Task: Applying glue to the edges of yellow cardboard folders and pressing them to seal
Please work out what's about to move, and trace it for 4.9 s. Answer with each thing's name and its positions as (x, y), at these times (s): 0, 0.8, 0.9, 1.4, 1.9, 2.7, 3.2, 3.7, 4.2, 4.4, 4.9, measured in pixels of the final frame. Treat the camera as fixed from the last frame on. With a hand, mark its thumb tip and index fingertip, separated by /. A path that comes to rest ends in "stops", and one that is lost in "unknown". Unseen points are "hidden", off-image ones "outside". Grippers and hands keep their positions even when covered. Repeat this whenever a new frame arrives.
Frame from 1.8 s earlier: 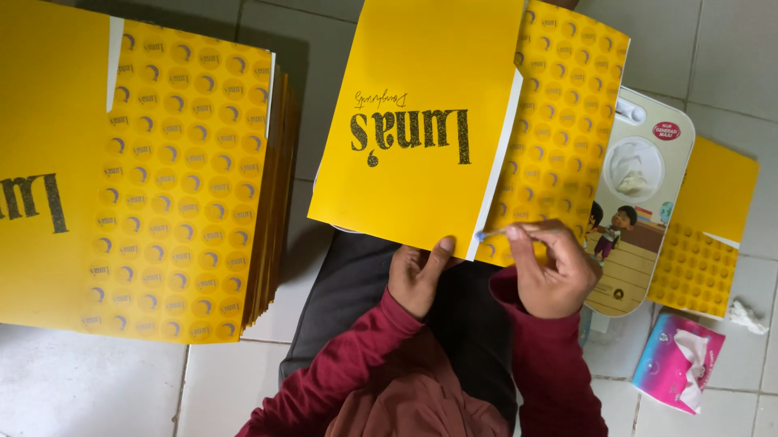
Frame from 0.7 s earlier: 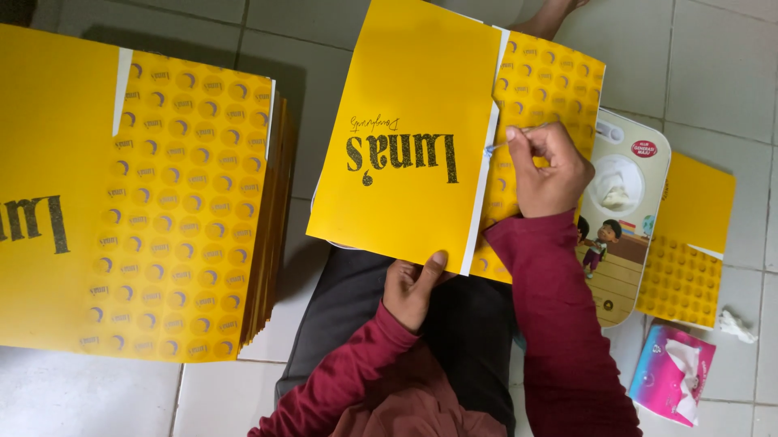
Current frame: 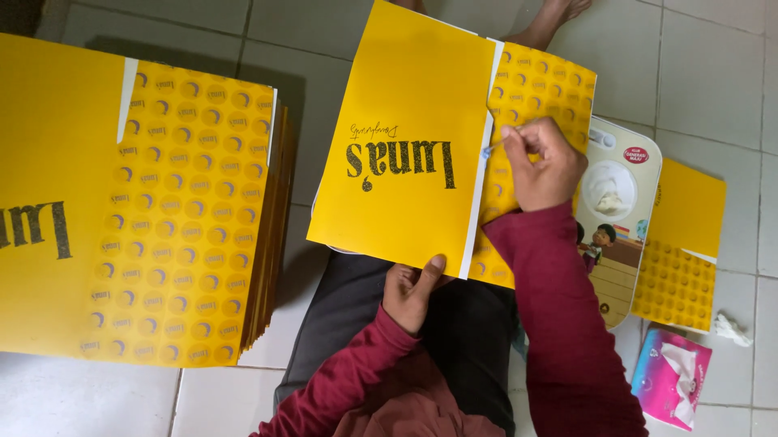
yellow Luna's cardboard folder: (453, 151) (454, 151) (454, 153) (450, 153) (453, 155) (454, 156) (461, 160) (462, 163) (463, 164) (472, 168) (496, 171)
blue-tipped glue applicator stick: (503, 141) (509, 131) (508, 114) (540, 111) (513, 103) (522, 93) (524, 128) (532, 136) (606, 236) (693, 342) (559, 328)
left hand: (442, 259)/(449, 257) (439, 268)/(445, 266) (439, 266)/(446, 266) (440, 270)/(445, 269) (439, 269)/(446, 276) (434, 272)/(440, 270) (436, 260)/(441, 255) (441, 259)/(447, 252) (437, 259)/(451, 255) (432, 252)/(441, 244) (438, 262)/(450, 242)
right hand: (509, 128)/(517, 140) (515, 119)/(521, 130) (520, 99)/(521, 112) (554, 102)/(556, 115) (520, 92)/(519, 100) (529, 85)/(527, 92) (521, 114)/(516, 83) (526, 120)/(522, 87) (645, 226)/(649, 216) (743, 363)/(724, 361) (563, 331)/(565, 329)

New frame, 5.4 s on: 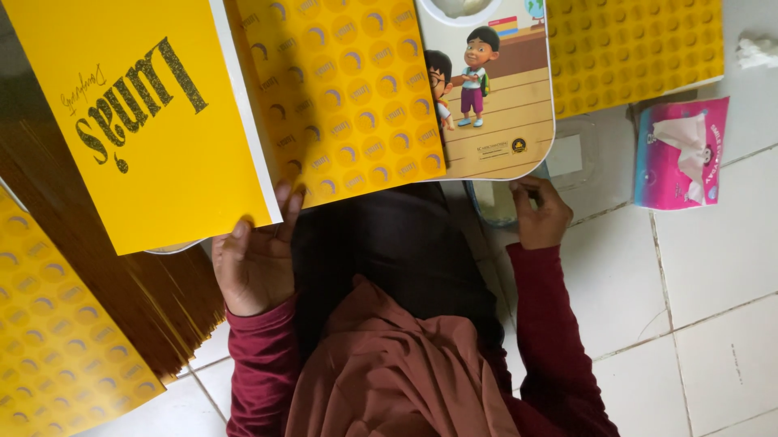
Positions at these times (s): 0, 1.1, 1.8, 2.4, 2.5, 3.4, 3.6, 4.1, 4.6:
yellow Luna's cardboard folder: (237, 75) (172, 82) (175, 78) (168, 82) (153, 87) (125, 117) (124, 115) (146, 96) (121, 99)
blue-tipped glue applicator stick: (513, 185) (319, 205) (303, 225) (296, 237) (309, 251) (258, 284) (236, 288) (272, 245) (230, 153)
left hand: (247, 229)/(239, 193) (251, 224)/(259, 196) (258, 217)/(260, 194) (257, 220)/(257, 198) (242, 229)/(254, 200) (224, 223)/(239, 236) (228, 223)/(243, 227) (253, 217)/(268, 213) (224, 221)/(229, 210)
right hand: (517, 183)/(518, 181) (336, 199)/(349, 191) (316, 219)/(318, 218) (308, 231)/(308, 231) (320, 244)/(330, 242) (292, 288)/(278, 314) (277, 297)/(266, 320) (295, 247)/(295, 248) (239, 138)/(227, 148)

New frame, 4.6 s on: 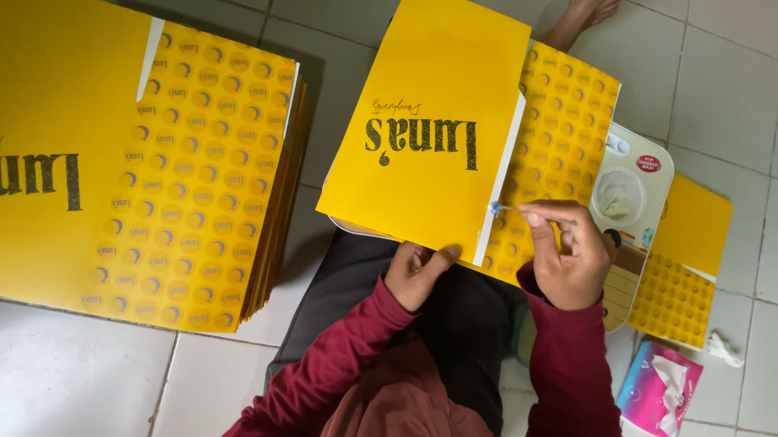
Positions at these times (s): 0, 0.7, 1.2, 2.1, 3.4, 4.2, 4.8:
yellow Luna's cardboard folder: (472, 142) (474, 143) (473, 141) (473, 150) (478, 149) (479, 148) (495, 153)
blue-tipped glue applicator stick: (520, 210) (537, 159) (515, 231) (528, 206) (535, 296) (527, 280) (651, 393)
left hand: (457, 238)/(464, 234) (454, 243)/(460, 245) (453, 239)/(460, 242) (455, 245)/(459, 254) (471, 225)/(468, 241) (470, 225)/(461, 252) (454, 232)/(459, 244)
right hand: (534, 207)/(527, 207) (547, 156)/(540, 154) (529, 232)/(518, 229) (539, 202)/(532, 198) (538, 316)/(548, 331) (527, 298)/(538, 312) (699, 413)/(700, 436)

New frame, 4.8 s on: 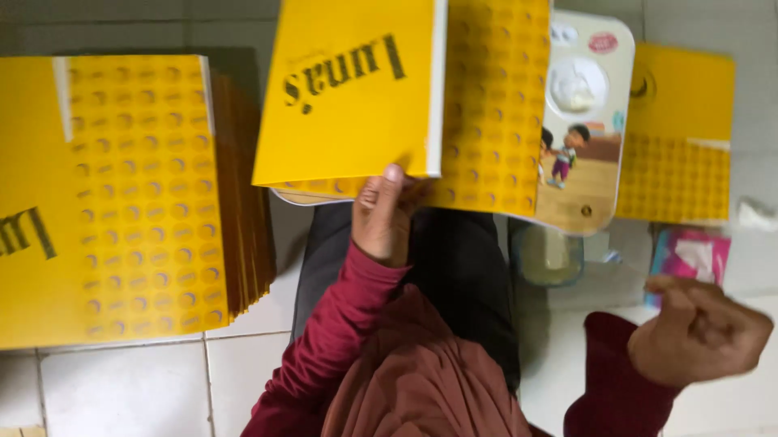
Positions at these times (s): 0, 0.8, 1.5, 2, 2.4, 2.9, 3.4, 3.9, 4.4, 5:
yellow Luna's cardboard folder: (407, 79) (450, 76) (429, 75) (406, 72) (399, 75) (392, 77) (391, 78) (388, 79) (390, 85) (399, 79)
blue-tipped glue applicator stick: (644, 277) (622, 301) (603, 293) (590, 287) stops
crumpled white tissue: (574, 83) (574, 83) (576, 82) (628, 50) (447, 135) (450, 138) (445, 187) (444, 181) (583, 65) (581, 94)
left hand: (394, 173)/(404, 183) (406, 177)/(415, 189) (405, 183)/(397, 159) (420, 177)/(421, 161) (419, 177)/(417, 161) (420, 177)/(419, 161) (421, 178)/(421, 163) (416, 182)/(416, 162) (419, 183)/(419, 191) (413, 183)/(423, 175)
right hand: (690, 283)/(696, 306) (621, 285)/(627, 283) (568, 89)/(588, 69) (626, 59)/(645, 41) (472, 125)/(435, 124) (448, 134)/(437, 132) (446, 188)/(433, 189) (448, 179)/(430, 177) (594, 75)/(590, 56) (477, 238)/(467, 229)

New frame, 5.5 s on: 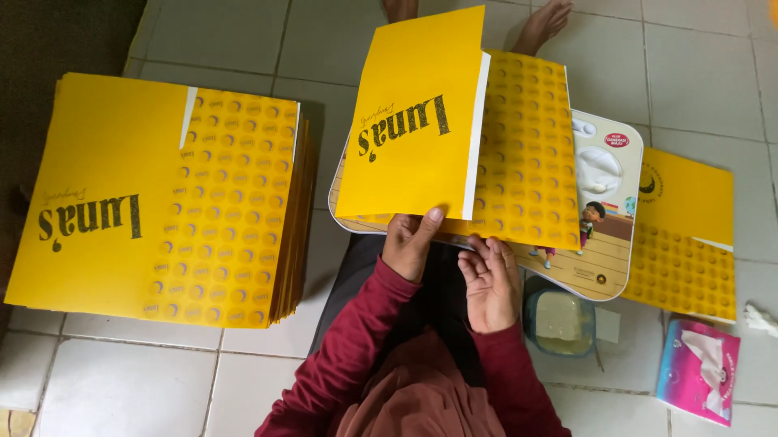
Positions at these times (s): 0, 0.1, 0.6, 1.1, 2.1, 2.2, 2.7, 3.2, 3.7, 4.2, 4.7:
left hand: (439, 211)/(437, 191) (437, 215)/(436, 196) (438, 213)/(441, 199) (440, 215)/(445, 206) (446, 220)/(453, 217) (446, 222)/(452, 215) (444, 226)/(451, 214) (445, 226)/(451, 217) (443, 227)/(451, 216) (444, 229)/(450, 226) (445, 216)/(453, 227)
right hand: (494, 248)/(488, 240) (493, 249)/(491, 241) (536, 241)/(532, 238) (508, 256)/(529, 232) (501, 251)/(525, 228) (501, 252)/(524, 229) (501, 252)/(524, 230) (501, 255)/(520, 234) (500, 252)/(520, 230) (474, 242)/(469, 250) (469, 242)/(469, 245)

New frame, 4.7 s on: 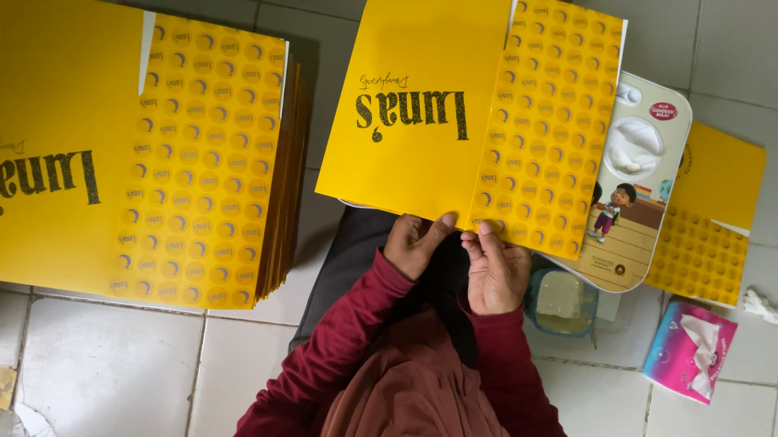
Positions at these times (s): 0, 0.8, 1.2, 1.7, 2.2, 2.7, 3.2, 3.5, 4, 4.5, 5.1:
yellow Luna's cardboard folder: (474, 113) (475, 114) (480, 115) (491, 125) (483, 126) (484, 127) (487, 122) (489, 122) (490, 118) (492, 121) (492, 127)
left hand: (459, 202)/(467, 214) (469, 221)/(465, 218) (475, 209)/(481, 217) (478, 126)/(488, 110) (480, 97)/(494, 85) (495, 114)/(491, 85) (500, 115)/(500, 84) (501, 117)/(503, 83) (506, 132)/(508, 85) (505, 143)/(506, 82) (498, 159)/(504, 90)
right hand: (481, 227)/(481, 230) (475, 219)/(487, 216) (493, 222)/(479, 225) (512, 239)/(501, 242) (494, 247)/(485, 245) (493, 245)/(483, 243) (494, 244)/(483, 241) (497, 250)/(485, 240) (497, 245)/(487, 237) (494, 246)/(489, 239) (495, 253)/(488, 242)

